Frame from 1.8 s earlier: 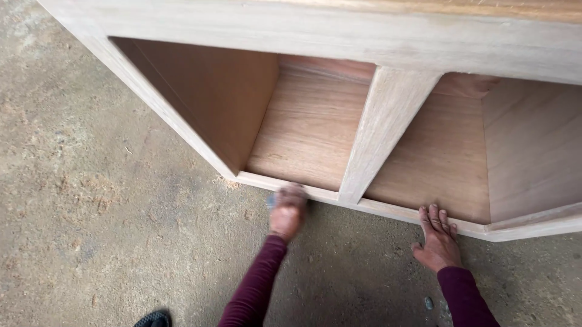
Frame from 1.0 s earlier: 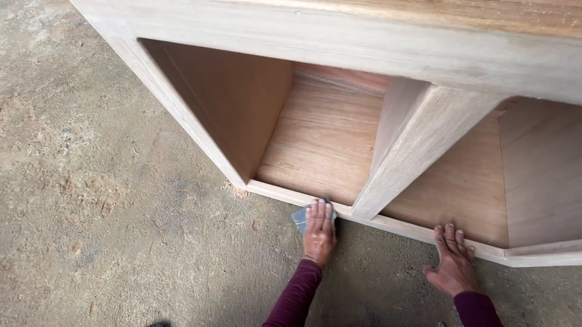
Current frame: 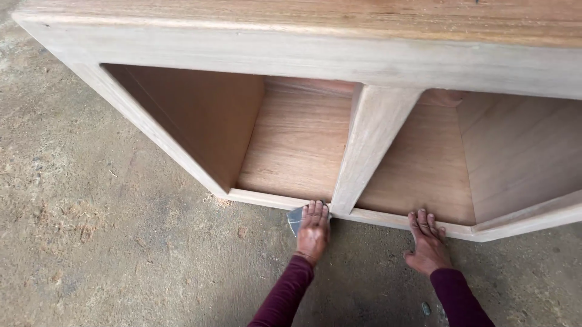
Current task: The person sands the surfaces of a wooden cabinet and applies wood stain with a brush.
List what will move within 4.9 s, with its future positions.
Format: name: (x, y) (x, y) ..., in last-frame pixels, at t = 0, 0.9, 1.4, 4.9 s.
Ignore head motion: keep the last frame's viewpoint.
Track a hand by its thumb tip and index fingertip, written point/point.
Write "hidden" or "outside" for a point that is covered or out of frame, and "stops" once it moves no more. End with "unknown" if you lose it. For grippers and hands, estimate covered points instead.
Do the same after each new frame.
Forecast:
gray folded sandpaper: (305, 219) (278, 214) (270, 211) (255, 194)
left hand: (314, 218)/(313, 203) (290, 206)/(288, 194) (282, 207)/(280, 202) (266, 199)/(269, 184)

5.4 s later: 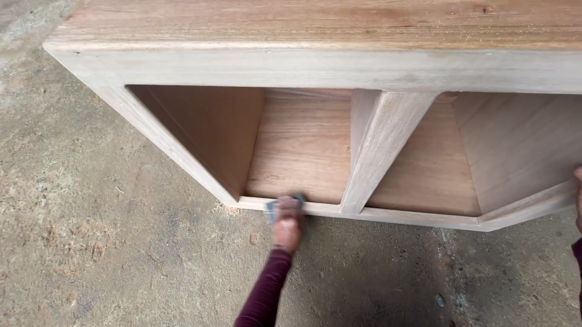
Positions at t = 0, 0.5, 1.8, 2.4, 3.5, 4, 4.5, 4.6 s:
gray folded sandpaper: (285, 207) (295, 206) (365, 183) (383, 118) (449, 217) (451, 213) (447, 212) (404, 213)
left hand: (286, 211)/(288, 196) (306, 209)/(303, 195) (369, 191)/(365, 174) (389, 146)/(384, 122) (440, 231)/(461, 216) (448, 223)/(460, 210) (437, 222)/(452, 205) (402, 222)/(419, 210)

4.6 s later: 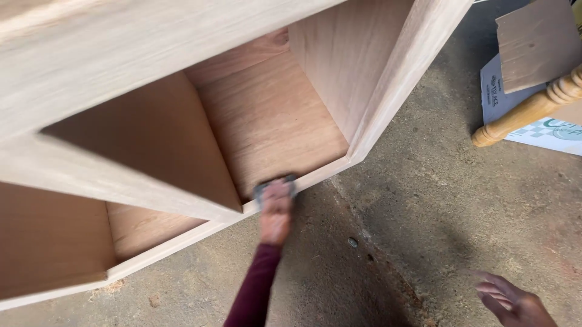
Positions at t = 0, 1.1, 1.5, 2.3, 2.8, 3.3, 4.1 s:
gray folded sandpaper: (275, 190) (271, 191) (318, 170) (269, 185) (279, 187) (279, 195) (295, 185)
left hand: (278, 199)/(285, 182) (271, 206)/(280, 186) (314, 184)/(322, 164) (279, 200)/(280, 182) (285, 199)/(285, 182) (287, 204)/(293, 187) (297, 198)/(302, 182)
right hand: (479, 297)/(476, 278) (465, 292)/(456, 272) (460, 289)/(457, 270) (473, 290)/(468, 278) (471, 291)/(464, 279) (473, 313)/(467, 295) (432, 278)/(425, 267)

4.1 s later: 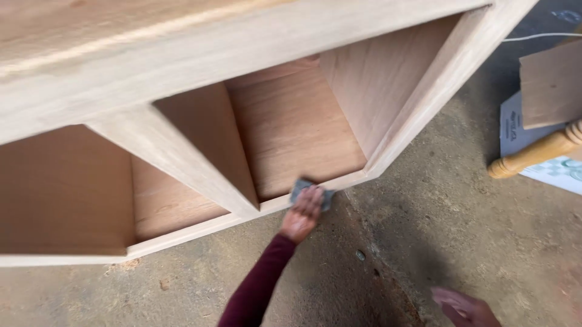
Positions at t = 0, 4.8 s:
gray folded sandpaper: (312, 194) (223, 172)
left hand: (313, 208)/(319, 192) (223, 175)/(234, 168)

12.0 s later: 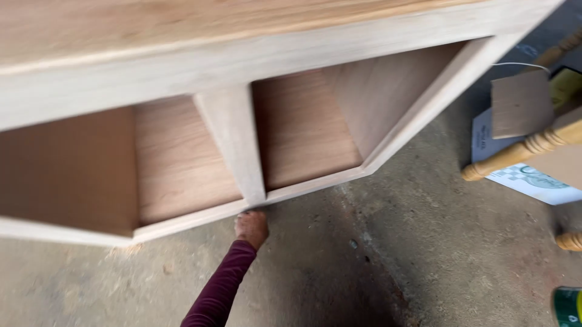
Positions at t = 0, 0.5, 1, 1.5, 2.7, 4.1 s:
green and yellow stain can: hidden hidden (518, 289) (444, 246) (423, 230) (422, 230)
small dark-handled brush: hidden hidden (520, 287) (440, 247) (427, 235) (443, 213)
left hand: (263, 225)/(261, 227) (371, 191)/(368, 189) (425, 137)/(466, 114) (353, 204)/(357, 191) (422, 241)/(433, 227) (453, 217)/(444, 215)

